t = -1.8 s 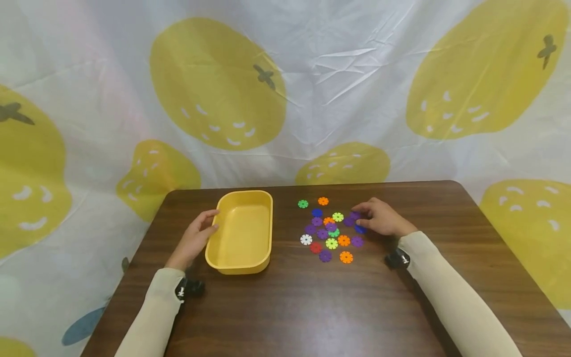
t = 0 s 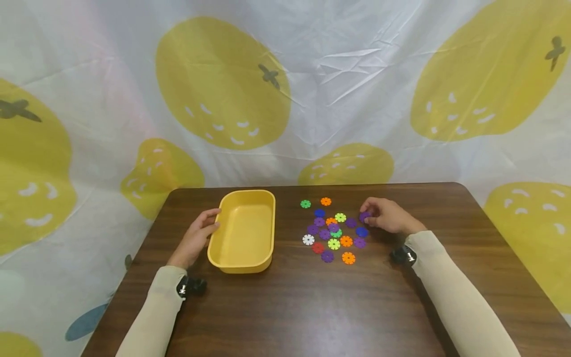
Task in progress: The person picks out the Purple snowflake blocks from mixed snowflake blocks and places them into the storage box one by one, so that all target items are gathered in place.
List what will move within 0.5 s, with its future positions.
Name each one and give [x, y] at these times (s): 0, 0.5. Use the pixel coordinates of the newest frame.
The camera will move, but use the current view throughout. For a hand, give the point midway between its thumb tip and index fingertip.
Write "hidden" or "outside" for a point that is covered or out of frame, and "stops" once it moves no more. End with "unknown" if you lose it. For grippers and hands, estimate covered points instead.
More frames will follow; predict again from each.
purple snowflake block: [365, 216] [345, 209]
right hand: [362, 216] [344, 208]

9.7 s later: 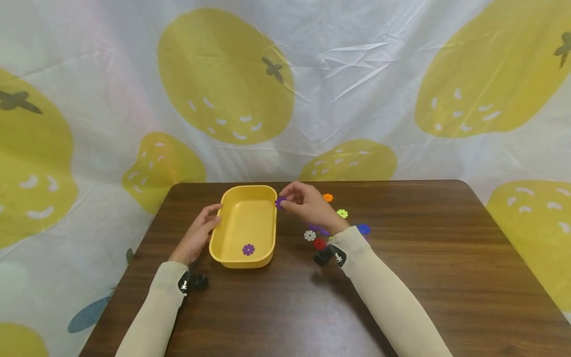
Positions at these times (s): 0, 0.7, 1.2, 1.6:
purple snowflake block: [280, 202] [259, 216] [247, 223] [244, 228]
right hand: [284, 200] [265, 212] [254, 220] [251, 224]

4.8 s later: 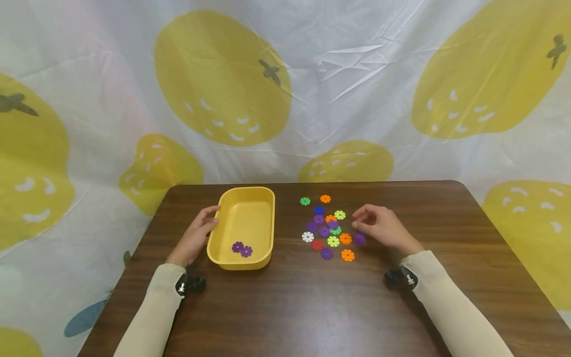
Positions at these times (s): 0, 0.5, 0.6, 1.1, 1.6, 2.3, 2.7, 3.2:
purple snowflake block: [360, 239] [360, 239] [360, 239] [358, 239] [359, 239] [353, 224] [347, 213] [334, 210]
right hand: [352, 219] [356, 227] [356, 229] [354, 236] [356, 237] [349, 223] [345, 213] [332, 208]

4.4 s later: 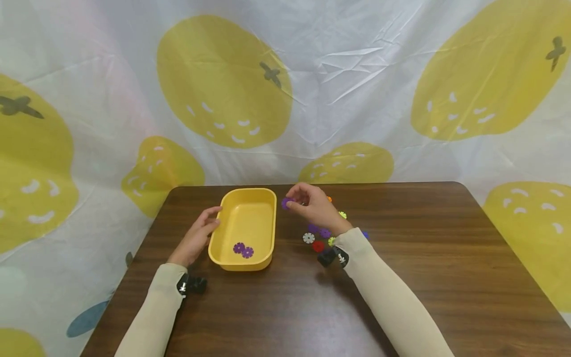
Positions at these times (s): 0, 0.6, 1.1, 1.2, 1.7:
purple snowflake block: [286, 203] [262, 210] [249, 216] [249, 218] [251, 234]
right hand: [289, 200] [267, 207] [256, 214] stops

